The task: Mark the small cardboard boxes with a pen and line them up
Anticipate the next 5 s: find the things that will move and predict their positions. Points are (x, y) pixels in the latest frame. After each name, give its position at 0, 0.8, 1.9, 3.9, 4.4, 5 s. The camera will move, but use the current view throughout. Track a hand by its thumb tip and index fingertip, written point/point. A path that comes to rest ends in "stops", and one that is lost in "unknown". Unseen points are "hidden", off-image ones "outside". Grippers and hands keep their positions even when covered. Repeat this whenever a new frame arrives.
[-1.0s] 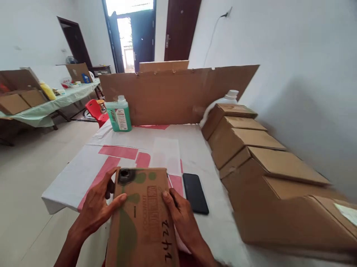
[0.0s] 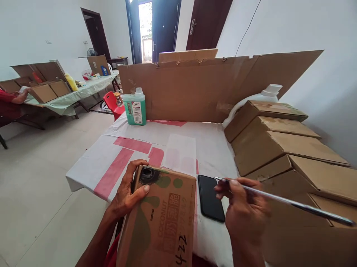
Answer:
printed coconut cardboard box: (160, 219) (147, 222) (161, 213) hidden (194, 194) (158, 210)
pen with black grip: (282, 200) (206, 191) (183, 174) stops
black smartphone: (210, 198) (210, 198) (209, 190) (157, 212) (168, 217) (213, 196)
left hand: (148, 186)/(146, 165) (154, 190)/(152, 165) (148, 180)/(146, 163) unknown
right hand: (225, 178)/(226, 182) (167, 183)/(164, 185) (201, 200)/(217, 198) (176, 196)/(141, 211) (188, 198)/(152, 207) (222, 189)/(219, 200)

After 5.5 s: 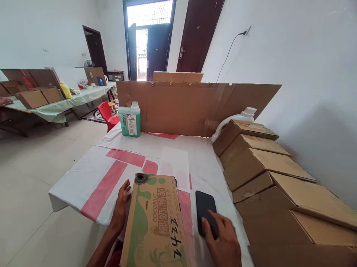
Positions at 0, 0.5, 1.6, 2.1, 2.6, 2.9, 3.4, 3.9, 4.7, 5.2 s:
printed coconut cardboard box: (155, 221) (148, 218) (124, 127) stops
narrow taped cardboard box with white label: (301, 257) (301, 257) (301, 257) (301, 257) (301, 257) (298, 253) (141, 185) (138, 190) (130, 159) (141, 183)
left hand: (125, 191)/(130, 181) (101, 203)/(125, 190) (116, 129)/(114, 129) (141, 150)/(133, 144) outside/(290, 255) outside/(237, 224) (128, 191)/(129, 182) (122, 210)/(123, 200) (120, 169)/(125, 165) (131, 188)/(135, 190)
right hand: (203, 219)/(202, 213) (204, 222)/(179, 200) (128, 133)/(133, 129) (168, 183)/(164, 177) unknown

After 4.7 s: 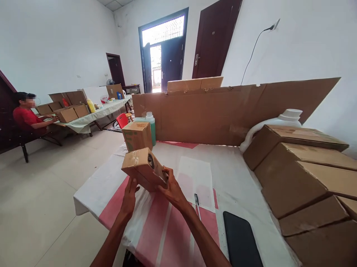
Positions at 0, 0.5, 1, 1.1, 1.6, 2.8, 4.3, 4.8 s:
narrow taped cardboard box with white label: (144, 169) (155, 197) (166, 228) (171, 236) (171, 253) (174, 258) outside outside
pen with black grip: (197, 207) (197, 207) (197, 207) (197, 207) (197, 205) (227, 191) hidden (200, 218)
black smartphone: (242, 240) (242, 240) (242, 240) (242, 240) (242, 240) (242, 240) (197, 232) (179, 252)
left hand: (134, 179)/(139, 176) (145, 201)/(150, 203) (157, 201)/(156, 183) (162, 210)/(162, 188) (166, 227)/(161, 193) (173, 223)/(169, 193) (176, 227)/(172, 194) unknown
right hand: (159, 187)/(161, 172) (155, 220)/(167, 192) (169, 248)/(177, 223) (176, 234)/(183, 213) (190, 213)/(188, 214) (208, 198)/(209, 206) (225, 229)/(185, 220) (192, 236)/(164, 234)

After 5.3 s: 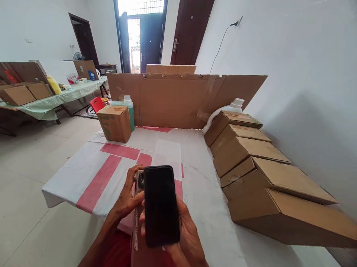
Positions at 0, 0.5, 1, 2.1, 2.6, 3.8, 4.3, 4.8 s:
narrow taped cardboard box with white label: (143, 218) (141, 213) (140, 208) (139, 160) (109, 128) stops
small flat cardboard box: (290, 218) (290, 218) (290, 218) (290, 218) (290, 218) (290, 218) (229, 185) (134, 172)
black smartphone: (162, 205) (196, 198) (195, 197) (198, 199) stops
right hand: (173, 191)/(149, 194) (201, 191)/(205, 204) (190, 204)/(191, 195) (149, 176)/(149, 169) (120, 148)/(120, 137) unknown

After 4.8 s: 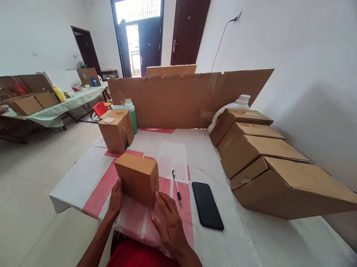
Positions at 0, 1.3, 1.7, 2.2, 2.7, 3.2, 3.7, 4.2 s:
small flat cardboard box: (138, 177) (160, 172) (159, 168) (152, 192) (156, 233) (160, 233) (164, 232) (164, 242)
pen with black grip: (177, 188) (177, 188) (177, 188) (177, 188) (177, 188) (176, 183) (206, 176) (179, 202)
left hand: (121, 178)/(127, 175) (151, 191)/(157, 167) (150, 171)/(149, 153) (141, 172)/(139, 166) (146, 200)/(142, 184) (147, 202)/(143, 190) (155, 224)/(146, 189) (160, 225)/(152, 190)

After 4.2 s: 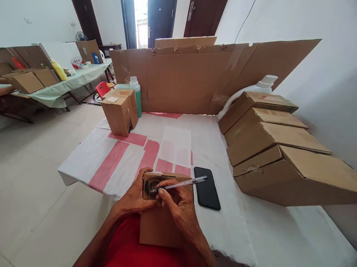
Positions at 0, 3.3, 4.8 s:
small flat cardboard box: (163, 215) (190, 199) (159, 185)
pen with black grip: (181, 184) (181, 167) (181, 167)
black smartphone: (207, 188) (168, 210) hidden
left hand: (161, 202)/(154, 171) (165, 201)/(157, 170) (139, 188)/(142, 178)
right hand: (159, 188)/(158, 188) (182, 199)/(157, 198) unknown

